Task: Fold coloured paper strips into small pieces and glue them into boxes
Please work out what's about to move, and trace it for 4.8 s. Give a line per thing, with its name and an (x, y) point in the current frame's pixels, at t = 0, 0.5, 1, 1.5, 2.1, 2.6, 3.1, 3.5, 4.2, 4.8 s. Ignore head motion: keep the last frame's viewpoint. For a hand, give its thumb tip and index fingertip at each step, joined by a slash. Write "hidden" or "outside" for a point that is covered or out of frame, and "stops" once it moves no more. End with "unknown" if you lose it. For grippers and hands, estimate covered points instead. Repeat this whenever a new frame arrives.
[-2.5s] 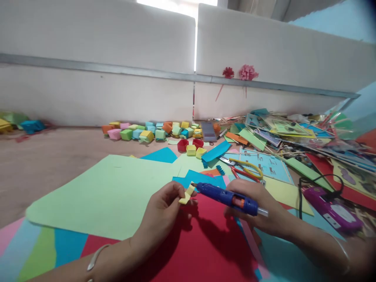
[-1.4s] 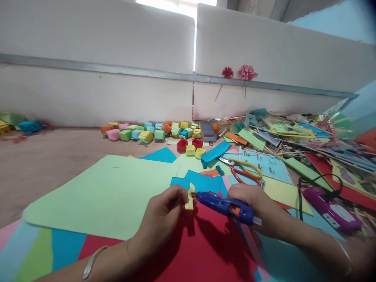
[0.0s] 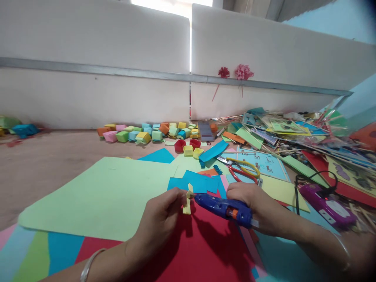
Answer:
blue hot glue gun: (224, 208) (226, 185) (217, 183) (215, 186) (216, 186) (215, 188) (214, 187) (217, 188) (217, 192) (219, 189)
folded yellow paper strip: (188, 199) (185, 193) (184, 192) (185, 194) (185, 196) (185, 196) (184, 198) (186, 190) stops
left hand: (183, 206)/(184, 213) (185, 194)/(180, 200) (184, 192)/(180, 199) (184, 194)/(181, 200) (184, 196)/(182, 202) (183, 198)/(181, 202) (185, 195)/(180, 202) (181, 194)/(178, 196) (181, 191)/(178, 188) (181, 191)/(178, 190)
right hand: (227, 210)/(240, 214) (228, 207)/(229, 201) (225, 195)/(219, 195) (224, 198)/(214, 196) (222, 197)/(211, 194) (224, 199)/(216, 202) (222, 198)/(216, 200) (224, 199)/(214, 200) (227, 204)/(218, 204) (229, 202)/(224, 207)

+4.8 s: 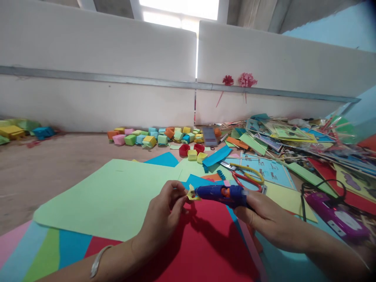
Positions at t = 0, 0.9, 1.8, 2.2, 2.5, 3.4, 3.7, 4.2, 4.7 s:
blue hot glue gun: (223, 194) (229, 195) (229, 191) (223, 191) (220, 191) (241, 184) (233, 199) (229, 207) (227, 207)
folded yellow paper strip: (192, 193) (208, 220) (207, 218) (209, 224) (209, 226) (196, 204) (190, 198) (193, 204) (194, 206)
left hand: (185, 195)/(182, 193) (203, 224)/(207, 229) (207, 222)/(204, 234) (205, 227)/(204, 232) (204, 231)/(201, 250) (201, 204)/(191, 211) (195, 199)/(187, 202) (190, 212)/(191, 211) (193, 213)/(189, 218)
right hand: (233, 208)/(228, 212) (211, 233)/(210, 209) (216, 217)/(215, 216) (214, 222)/(216, 217) (213, 224)/(216, 220) (229, 196)/(239, 198) (230, 202)/(241, 211) (234, 210)/(243, 216) (235, 210)/(244, 217)

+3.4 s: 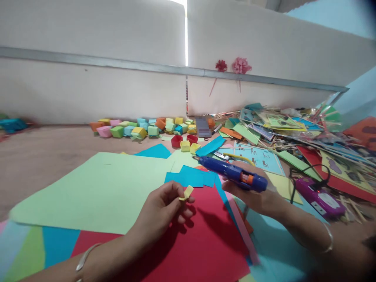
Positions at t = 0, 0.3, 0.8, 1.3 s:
blue hot glue gun: (233, 172) (224, 187) (221, 194) (219, 195)
folded yellow paper strip: (187, 193) (182, 188) (185, 194) (185, 195)
left hand: (192, 193)/(183, 201) (187, 188)/(178, 192) (182, 201)/(183, 200) (185, 202)/(181, 208)
right hand: (220, 184)/(230, 186) (221, 190)/(232, 198) (226, 197)/(234, 203) (226, 197)/(234, 203)

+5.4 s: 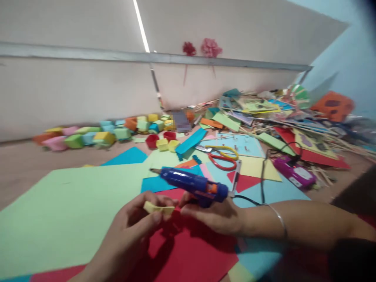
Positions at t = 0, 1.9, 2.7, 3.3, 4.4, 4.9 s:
blue hot glue gun: (194, 184) (251, 151) stops
folded yellow paper strip: (159, 209) (171, 201) (170, 207) (170, 214) (170, 214) (158, 200)
left hand: (168, 209)/(157, 213) (169, 204)/(169, 199) (171, 206)/(170, 201) (170, 214)/(171, 208) (164, 215)/(169, 218) (166, 204)/(164, 205)
right hand: (177, 212)/(181, 205) (212, 170)/(208, 166) (178, 204)/(179, 208) (177, 211)/(183, 216) (177, 214)/(185, 221) (168, 199)/(169, 205)

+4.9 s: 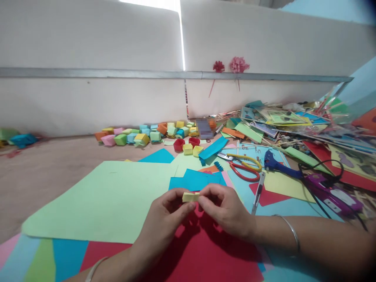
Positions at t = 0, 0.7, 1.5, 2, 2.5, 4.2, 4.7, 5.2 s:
blue hot glue gun: (276, 165) (276, 165) (276, 165) (276, 165) (276, 165) (273, 161) (278, 143) (226, 182)
folded yellow paper strip: (190, 197) (196, 202) (197, 209) (196, 209) (199, 212) hidden hidden hidden
left hand: (197, 202)/(194, 203) (198, 207)/(198, 209) (196, 211)/(196, 221) (195, 211)/(196, 221) (205, 211)/(200, 211) unknown
right hand: (199, 198)/(199, 204) (197, 200)/(201, 201) (201, 209)/(204, 219) (198, 211)/(202, 215) (197, 218)/(210, 221) (275, 173)/(275, 165) (277, 150)/(275, 143) (224, 185)/(218, 169)

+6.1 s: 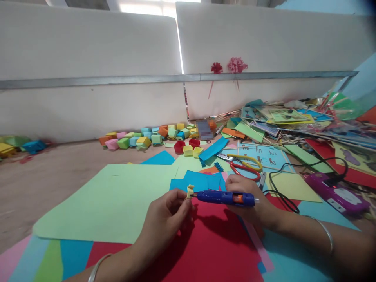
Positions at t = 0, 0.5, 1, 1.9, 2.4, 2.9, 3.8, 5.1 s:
blue hot glue gun: (226, 198) (227, 198) (227, 199) (276, 139) (275, 153) (274, 167) stops
small yellow paper box: (198, 153) (198, 153) (198, 153) (198, 153) (198, 153) (195, 144) (196, 196) (201, 193)
left hand: (195, 197)/(190, 208) (194, 198)/(191, 208) (194, 199)/(193, 208) (196, 200)/(193, 205) (194, 196)/(192, 204) (188, 194)/(187, 202) (185, 199)/(189, 205) (186, 202)/(194, 203)
right hand: (226, 200)/(234, 207) (227, 200)/(236, 206) (227, 201)/(236, 206) (282, 149)/(280, 142) (243, 154)/(235, 154) (198, 150)/(198, 152) (202, 204)/(194, 212) (201, 202)/(200, 206)

